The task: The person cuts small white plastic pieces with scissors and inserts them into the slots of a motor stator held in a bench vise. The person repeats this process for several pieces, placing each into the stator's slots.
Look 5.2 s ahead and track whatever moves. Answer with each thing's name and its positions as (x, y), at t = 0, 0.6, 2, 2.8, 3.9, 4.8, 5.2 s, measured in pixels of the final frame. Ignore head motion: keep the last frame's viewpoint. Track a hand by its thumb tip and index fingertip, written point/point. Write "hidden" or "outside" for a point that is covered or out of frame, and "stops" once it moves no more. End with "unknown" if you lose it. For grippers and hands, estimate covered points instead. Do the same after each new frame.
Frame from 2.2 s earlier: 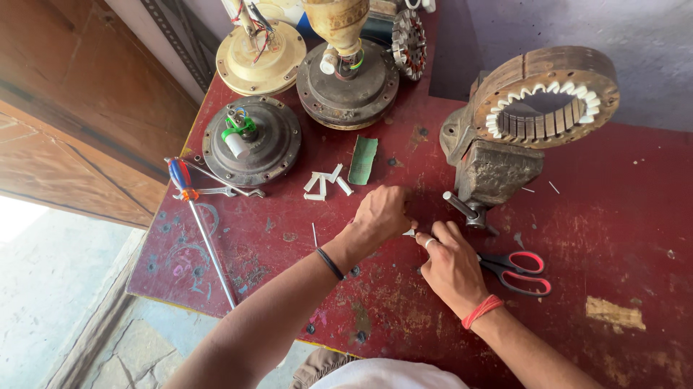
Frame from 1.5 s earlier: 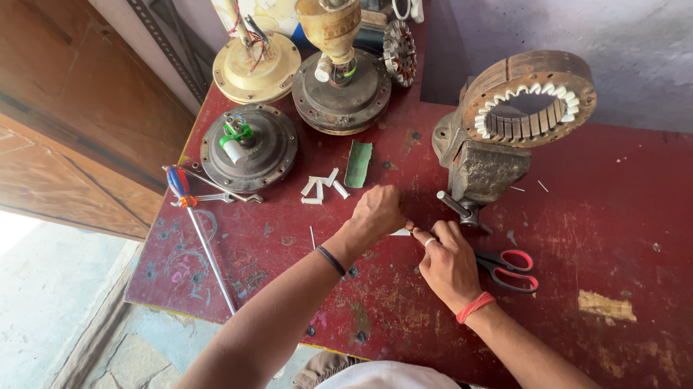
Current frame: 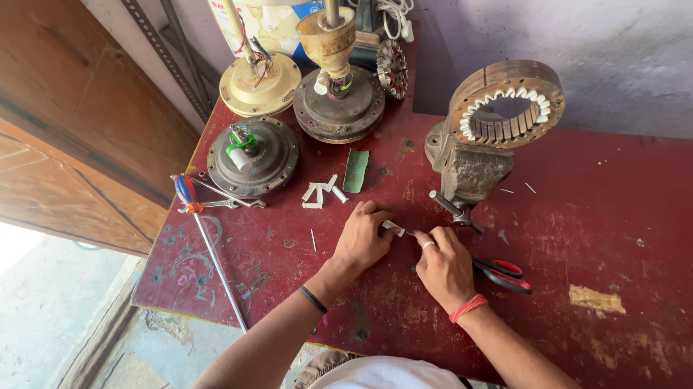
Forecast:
red and black scissors: (479, 266) (476, 262) (466, 267) (470, 268) (473, 271) (520, 300) (562, 319)
left hand: (392, 232)/(392, 215) (404, 236)/(379, 201) (403, 233)/(388, 202) (401, 238)/(384, 205) (404, 240)/(384, 208) (392, 238)/(380, 223) (390, 237)/(384, 220)
right hand: (428, 248)/(421, 231) (416, 233)/(418, 231) (414, 233)/(417, 233) (416, 241)/(415, 238) (415, 238)/(419, 241) (461, 262)/(459, 261) (472, 267)/(475, 260)

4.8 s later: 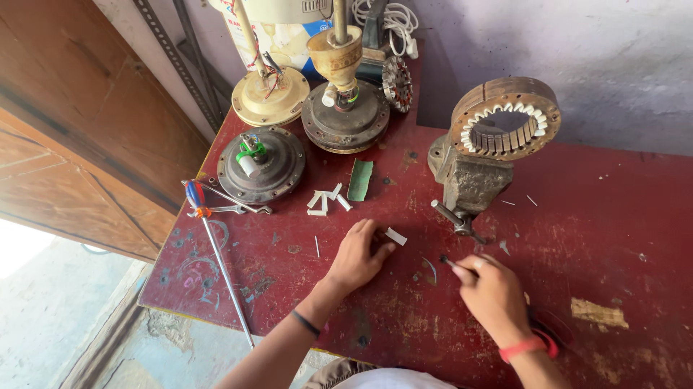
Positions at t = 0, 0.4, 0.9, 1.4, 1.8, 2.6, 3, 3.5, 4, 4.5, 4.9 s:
red and black scissors: (518, 310) (564, 330) stops
small white plastic piece: (395, 236) (395, 241) (401, 249) (411, 248) (411, 250) (416, 243) (415, 245) (410, 248) (417, 247) (479, 159) (477, 156)
left hand: (393, 246)/(382, 231) (391, 244)/(385, 228) (390, 246)/(386, 239) (406, 245)/(405, 247) (405, 234)/(406, 242) (409, 249)/(411, 235) (410, 249)/(412, 240) (406, 247)/(405, 243) (414, 251)/(406, 231) (410, 242)/(405, 237) (411, 244)/(404, 241)
right hand: (461, 272)/(458, 271) (472, 277)/(474, 270) (405, 257)/(411, 249) (417, 254)/(415, 244) (412, 255)/(414, 241) (418, 251)/(420, 235) (420, 251)/(420, 240) (420, 253)/(415, 243) (422, 251)/(423, 244) (480, 168)/(488, 165) (478, 163)/(484, 164)

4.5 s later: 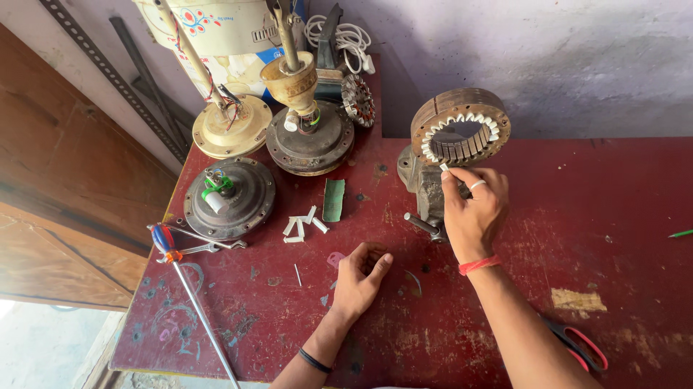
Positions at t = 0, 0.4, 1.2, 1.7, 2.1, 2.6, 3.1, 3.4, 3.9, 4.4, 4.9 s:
left hand: (390, 256)/(385, 251) (391, 258)/(384, 255) (394, 262)/(386, 259) (394, 263)/(386, 258) (394, 264)/(387, 259) (394, 265)/(386, 259) (394, 266)/(386, 260) (394, 266)/(386, 261) (393, 267)/(385, 261) (393, 267)/(385, 259) (371, 260)/(367, 252)
right hand: (446, 176)/(453, 172) (444, 170)/(449, 171) (426, 180)/(444, 169) (442, 185)/(446, 177) (444, 177)/(448, 173) (443, 169)/(454, 171) (442, 167)/(454, 167) (441, 175)/(449, 140) (436, 164)/(450, 153) (439, 163)/(446, 148) (443, 190)/(440, 176)

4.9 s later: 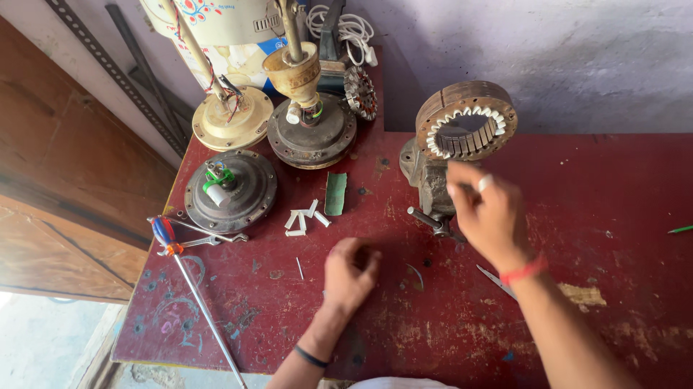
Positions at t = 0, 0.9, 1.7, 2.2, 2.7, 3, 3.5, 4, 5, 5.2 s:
red and black scissors: (505, 286) (533, 316) (506, 287) (509, 284) (507, 284) (497, 296) (462, 285) (460, 263) (452, 264) (449, 268)
small white plastic piece: (322, 218) (343, 228) (378, 239) (379, 244) (372, 243) (367, 247) (371, 247) (371, 251) (373, 254) (377, 254)
left hand: (376, 253)/(371, 245) (341, 244)/(348, 230) (379, 245)/(379, 230) (381, 247)/(382, 239) (371, 248)/(378, 230) (369, 248)/(373, 227) (367, 252)/(368, 245) (371, 252)/(352, 237) (384, 244)/(367, 231) (383, 237)/(372, 227)
right hand: (451, 183)/(448, 169) (492, 289)/(485, 280) (447, 263)/(447, 253) (443, 269)/(443, 258) (444, 267)/(444, 256) (437, 272)/(439, 261) (402, 262)/(401, 254) (399, 255)/(398, 252) (406, 270)/(391, 250) (405, 274)/(389, 249)

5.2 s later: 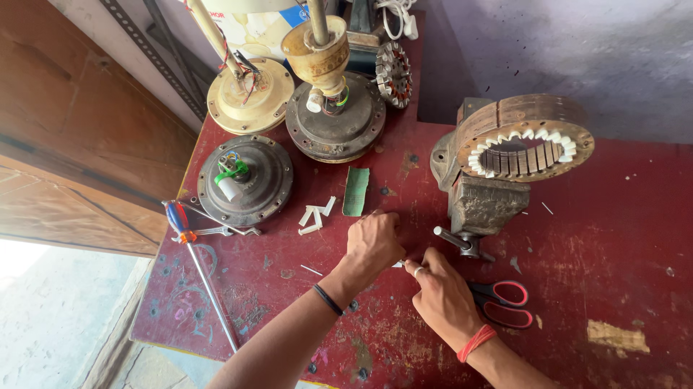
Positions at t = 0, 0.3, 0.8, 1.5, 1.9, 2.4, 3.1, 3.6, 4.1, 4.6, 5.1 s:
red and black scissors: (479, 293) (484, 301) (498, 318) (502, 311) (498, 299) (494, 309) (485, 308) (485, 314) (483, 312) (481, 317) (492, 329)
left hand: (405, 244)/(394, 231) (398, 250)/(394, 231) (399, 263)/(399, 248) (407, 314)/(402, 261) (402, 318)/(401, 268) (404, 319)/(404, 274) (417, 320)/(409, 275) (419, 323)/(408, 274) (417, 323)/(407, 272) (416, 316)/(405, 281) (406, 285)/(396, 251)
right hand: (426, 288)/(411, 259) (428, 294)/(413, 267) (437, 293)/(427, 275) (432, 276)/(429, 263) (423, 270)/(432, 266) (419, 271)/(429, 273) (421, 273)/(426, 275) (420, 266)/(431, 273) (418, 270)/(428, 278) (420, 268)/(430, 273) (432, 277)/(435, 279)

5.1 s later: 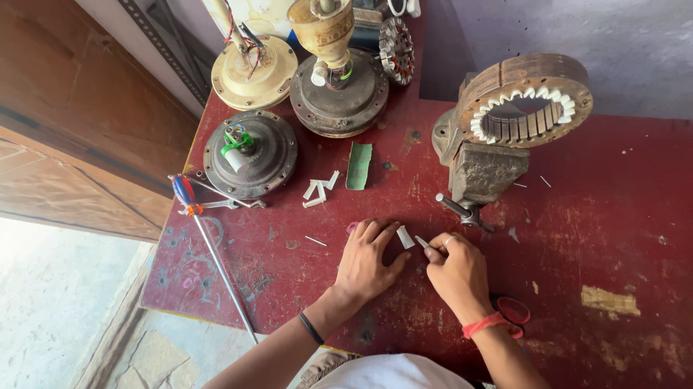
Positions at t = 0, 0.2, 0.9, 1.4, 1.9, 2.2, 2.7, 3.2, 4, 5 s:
red and black scissors: (487, 296) (490, 303) (486, 272) (480, 253) (477, 252) (477, 254) (477, 254) (477, 253) (478, 254) (482, 270)
small white plastic piece: (405, 237) (402, 232) (395, 226) stops
left hand: (405, 256)/(396, 224) (404, 247)/(405, 217) (394, 230)/(389, 219) (397, 223)/(384, 204) (396, 221)/(383, 205) (397, 225)/(385, 204) (399, 219)/(388, 206) (400, 219)/(391, 206) (401, 220)/(390, 206) (389, 221)/(385, 216)
right hand: (430, 249)/(433, 251) (432, 258)/(436, 260) (426, 246)/(421, 239) (429, 243)/(417, 228) (429, 246)/(417, 228) (429, 245)/(419, 224) (425, 247)/(417, 226) (425, 246)/(417, 233) (426, 247)/(417, 227) (432, 258)/(425, 239)

